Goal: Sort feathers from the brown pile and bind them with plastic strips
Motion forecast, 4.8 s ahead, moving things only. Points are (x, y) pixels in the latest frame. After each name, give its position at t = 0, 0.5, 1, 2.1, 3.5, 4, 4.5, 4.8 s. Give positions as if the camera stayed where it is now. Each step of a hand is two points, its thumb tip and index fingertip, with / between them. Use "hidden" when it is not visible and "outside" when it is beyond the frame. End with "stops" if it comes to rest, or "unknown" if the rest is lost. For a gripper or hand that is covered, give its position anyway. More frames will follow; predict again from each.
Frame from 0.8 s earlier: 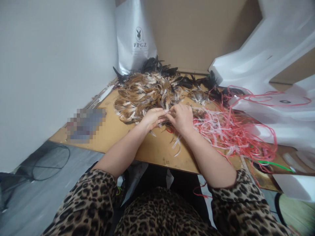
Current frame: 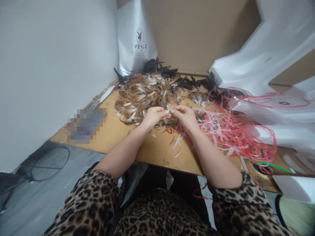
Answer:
right hand: (172, 111)/(173, 111) (172, 111)/(173, 112) (170, 111)/(172, 110) (173, 109)/(172, 109) (181, 104)/(181, 105) (182, 104)/(179, 105) (179, 104)/(175, 106) (174, 108)/(174, 111)

